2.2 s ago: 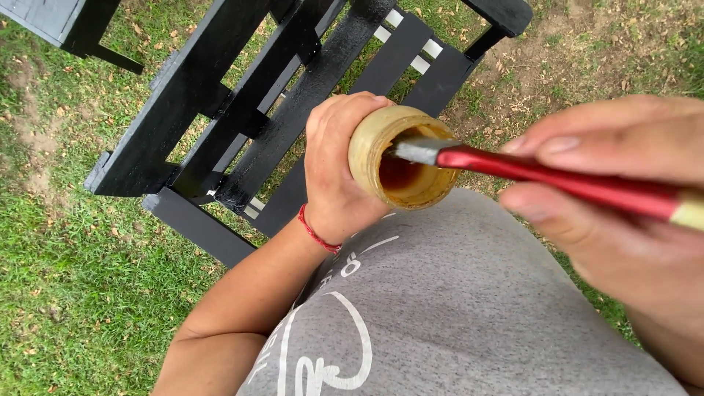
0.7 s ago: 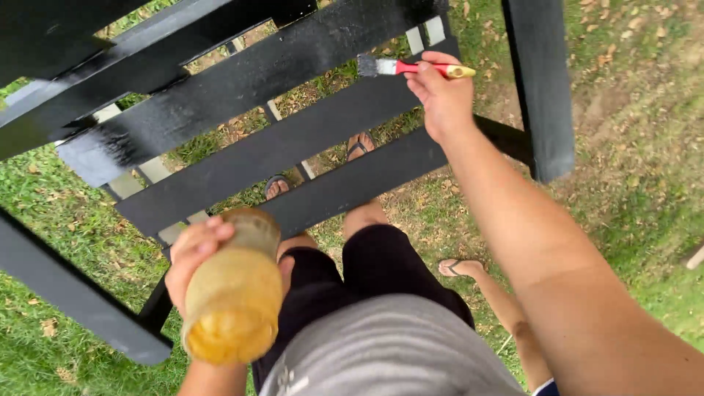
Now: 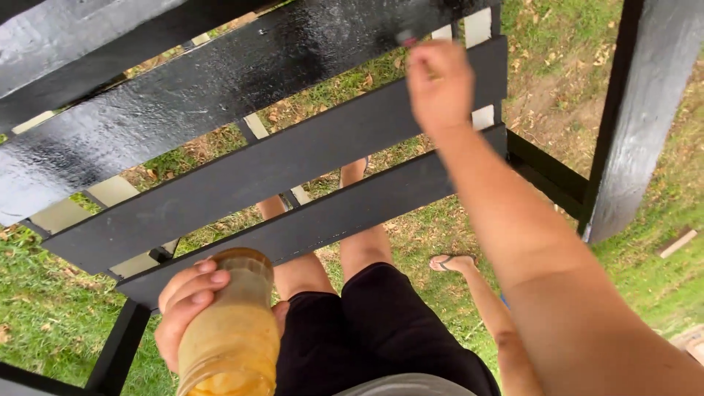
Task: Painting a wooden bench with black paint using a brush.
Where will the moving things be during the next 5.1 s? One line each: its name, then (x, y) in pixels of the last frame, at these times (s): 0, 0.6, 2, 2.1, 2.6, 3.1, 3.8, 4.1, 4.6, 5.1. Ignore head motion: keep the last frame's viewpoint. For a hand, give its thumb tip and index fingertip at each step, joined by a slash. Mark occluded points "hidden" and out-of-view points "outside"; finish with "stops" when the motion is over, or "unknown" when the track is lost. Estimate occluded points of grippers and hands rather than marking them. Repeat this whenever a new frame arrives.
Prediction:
red-handled paintbrush: (414, 46) (456, 30) (253, 160) (250, 143) (443, 42) (200, 137) (415, 35) (432, 35) (516, 4) (473, 9)
amber-stained glass jar: (231, 328) (218, 325) (173, 356) (173, 356) (171, 357) (160, 355) (243, 307) (273, 286) (279, 286) (277, 281)
left hand: (286, 305)/(205, 295) (272, 311)/(192, 298) (228, 333)/(147, 333) (230, 334)/(150, 331) (226, 336)/(146, 333) (218, 335)/(133, 330) (292, 298)/(216, 281) (321, 280)/(248, 264) (327, 280)/(252, 262) (323, 278)/(249, 255)
right hand: (418, 61)/(412, 66) (462, 40)/(461, 36) (262, 177)/(255, 174) (259, 155)/(257, 162) (450, 49)/(441, 57) (210, 152)/(207, 156) (422, 53)/(414, 61) (441, 41)/(433, 42) (516, 19)/(512, 23) (478, 14)/(477, 17)

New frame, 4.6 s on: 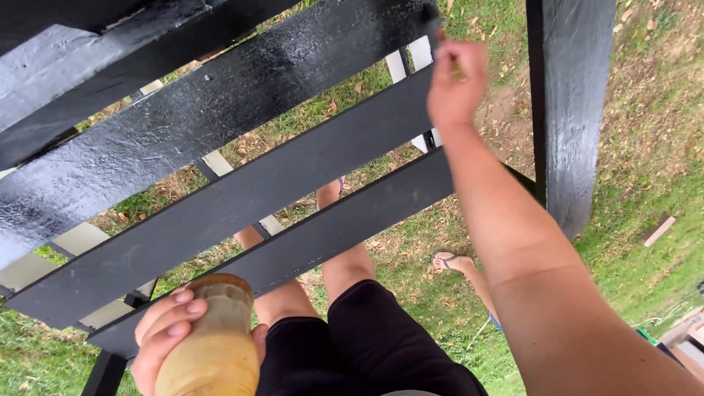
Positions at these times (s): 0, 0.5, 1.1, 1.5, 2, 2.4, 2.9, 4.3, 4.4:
red-handled paintbrush: (440, 38) (402, 45) (436, 14) (397, 26) (405, 37) (380, 41) (341, 76) (324, 28) (266, 72)
amber-stained glass jar: (211, 342) (211, 336) (204, 335) (201, 336) (195, 338) (195, 338) (191, 340) (163, 364) (158, 366)
left hand: (266, 327)/(179, 321) (264, 324)/(179, 313) (258, 321)/(177, 312) (258, 326)/(176, 316) (250, 325)/(165, 319) (248, 327)/(169, 319) (245, 327)/(165, 324) (220, 342)/(134, 345) (214, 343)/(129, 350)
right hand: (443, 51)/(438, 55) (408, 49)/(406, 52) (443, 18)/(447, 16) (404, 38)/(401, 50) (411, 40)/(410, 38) (386, 44)/(392, 34) (341, 85)/(341, 87) (332, 42)/(322, 45) (269, 82)/(271, 93)

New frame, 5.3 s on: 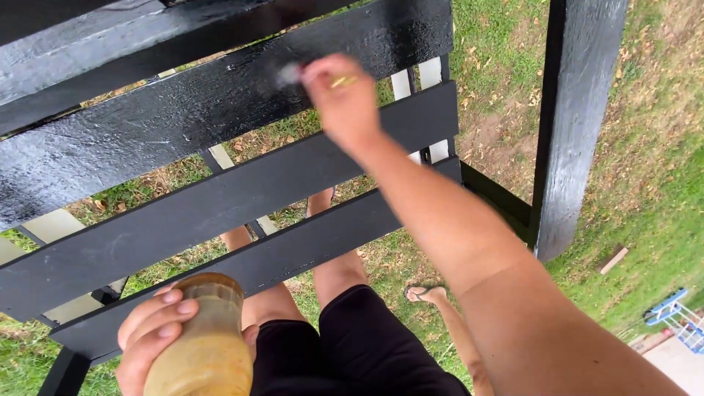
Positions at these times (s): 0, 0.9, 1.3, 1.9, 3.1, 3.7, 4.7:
red-handled paintbrush: (307, 75) (455, 62) (330, 100) (453, 48) (274, 100) (272, 92) (94, 151)
amber-stained glass jar: (202, 342) (201, 355) (185, 370) outside outside outside outside
left hand: (260, 329)/(171, 324) (252, 344)/(170, 341) (240, 353)/(153, 353) (200, 388)/outside outside outside outside
right hand: (310, 76)/(305, 78) (460, 65)/(453, 61) (331, 114)/(326, 118) (466, 54)/(460, 54) (280, 102)/(275, 106) (280, 92)/(271, 92) (99, 161)/(102, 170)

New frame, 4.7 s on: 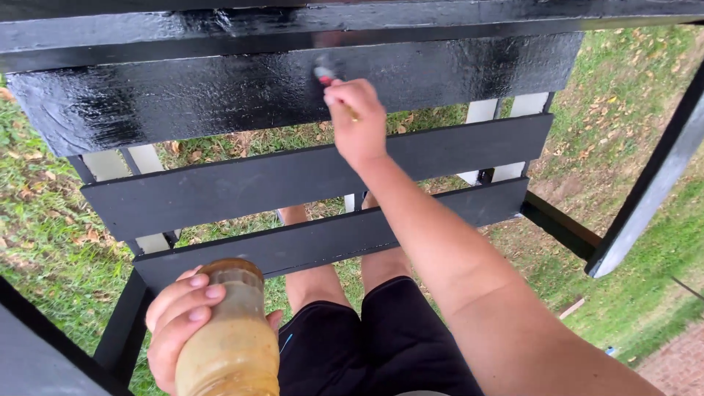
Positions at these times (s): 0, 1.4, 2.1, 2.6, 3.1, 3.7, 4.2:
red-handled paintbrush: (331, 87) (610, 54) (484, 55) (507, 89) (596, 62) (462, 123) (564, 96)
amber-stained glass jar: (229, 333) (500, 250) (475, 255) (474, 238) (515, 232) (478, 241) (492, 256)
left hand: (284, 316)/(201, 312) (518, 245)/(488, 227) (493, 249)/(465, 228) (494, 243)/(464, 218) (528, 236)/(508, 210) (493, 252)/(471, 220) (509, 257)/(482, 239)
right hand: (327, 97)/(330, 104) (607, 62)/(612, 57) (481, 70)/(480, 72) (504, 101)/(513, 94) (594, 64)/(594, 59) (461, 129)/(464, 132) (565, 101)/(564, 100)

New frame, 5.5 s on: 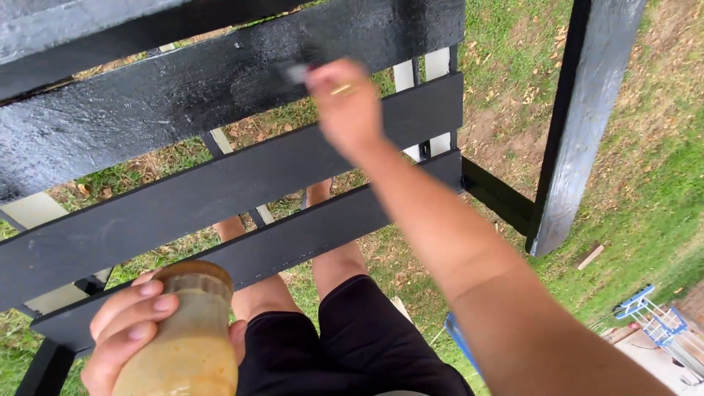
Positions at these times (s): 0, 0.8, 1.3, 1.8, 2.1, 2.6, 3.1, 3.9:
red-handled paintbrush: (310, 76) (413, 30) (411, 49) (417, 42) (427, 19) (481, 5) (382, 57) (479, 16)
amber-stained glass jar: (181, 334) (157, 368) (152, 365) (159, 359) (164, 356) (169, 357) (178, 346) (155, 360)
left hand: (246, 329)/(145, 328) (220, 353)/(118, 365) (218, 348)/(117, 357) (224, 345)/(124, 346) (226, 336)/(129, 342) (232, 338)/(138, 345) (237, 333)/(148, 333) (219, 343)/(120, 349)
right hand: (313, 76)/(311, 83) (415, 34)/(413, 32) (411, 61)/(409, 59) (427, 40)/(430, 33) (433, 14)/(438, 8) (482, 13)/(479, 8) (378, 71)/(379, 64) (481, 26)/(476, 18)

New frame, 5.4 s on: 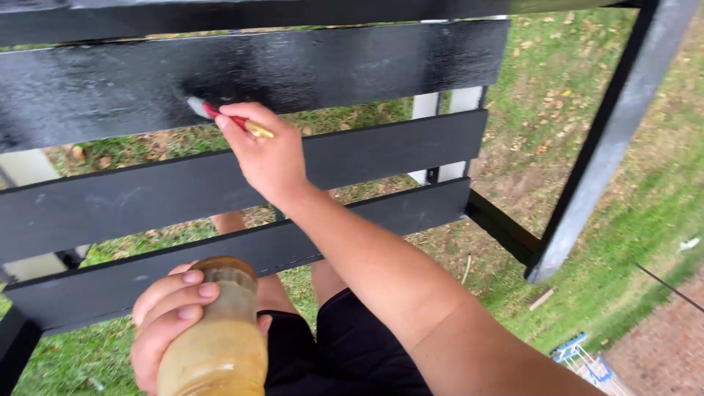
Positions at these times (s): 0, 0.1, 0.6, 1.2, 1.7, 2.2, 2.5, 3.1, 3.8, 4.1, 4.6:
red-handled paintbrush: (220, 114) (229, 107) (480, 91) (172, 160) (302, 111) (260, 59) (299, 75) (397, 65) (307, 208) (570, 300) outside
amber-stained glass jar: (216, 331) (203, 348) (165, 381) outside outside outside outside outside outside outside outside
left hand: (269, 321)/(192, 314) (255, 329)/(176, 325) (224, 357)/(137, 358) (153, 388)/(46, 395) outside outside outside outside outside outside outside
right hand: (220, 122)/(219, 113) (231, 118)/(227, 109) (484, 98)/(483, 93) (177, 169)/(170, 163) (310, 117)/(302, 119) (266, 64)/(258, 58) (306, 93)/(294, 95) (400, 73)/(391, 66) (312, 217)/(308, 209) (570, 305)/(560, 298) outside

